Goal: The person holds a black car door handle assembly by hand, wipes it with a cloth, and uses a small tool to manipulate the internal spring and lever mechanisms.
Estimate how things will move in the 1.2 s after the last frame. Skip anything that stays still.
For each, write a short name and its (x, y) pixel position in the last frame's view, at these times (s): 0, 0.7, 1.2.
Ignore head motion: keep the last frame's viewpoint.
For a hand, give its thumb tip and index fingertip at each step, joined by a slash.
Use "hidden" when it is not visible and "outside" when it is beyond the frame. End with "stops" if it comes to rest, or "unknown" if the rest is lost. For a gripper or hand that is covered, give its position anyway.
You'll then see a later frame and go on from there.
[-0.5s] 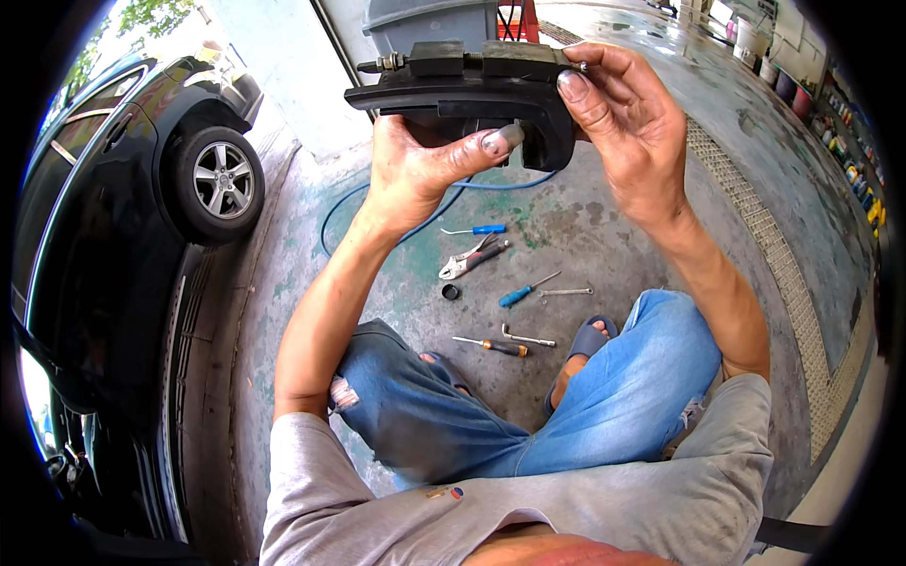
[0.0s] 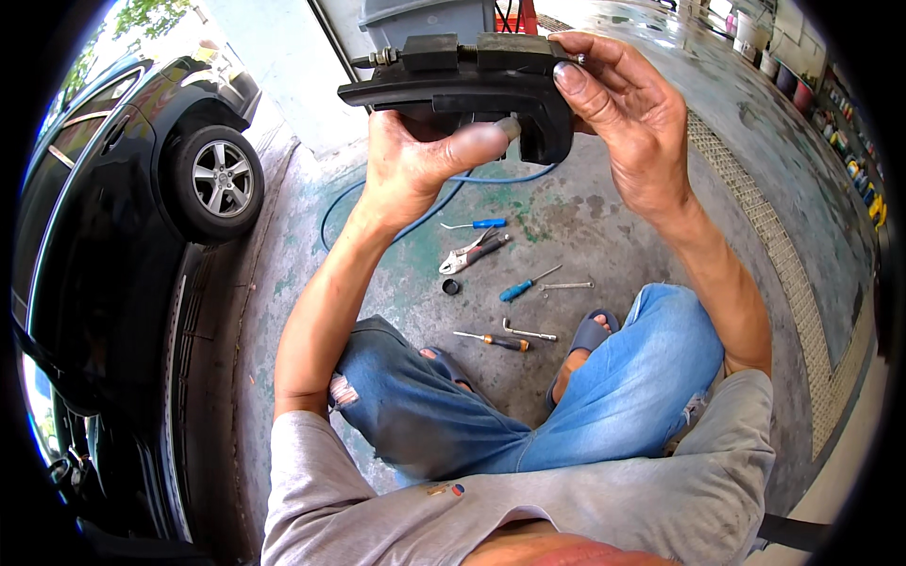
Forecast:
left hand: (508, 135)/(495, 89) (513, 145)/(497, 91) (519, 155)/(499, 92)
right hand: (569, 76)/(557, 39) (565, 85)/(545, 54) (558, 92)/(540, 53)

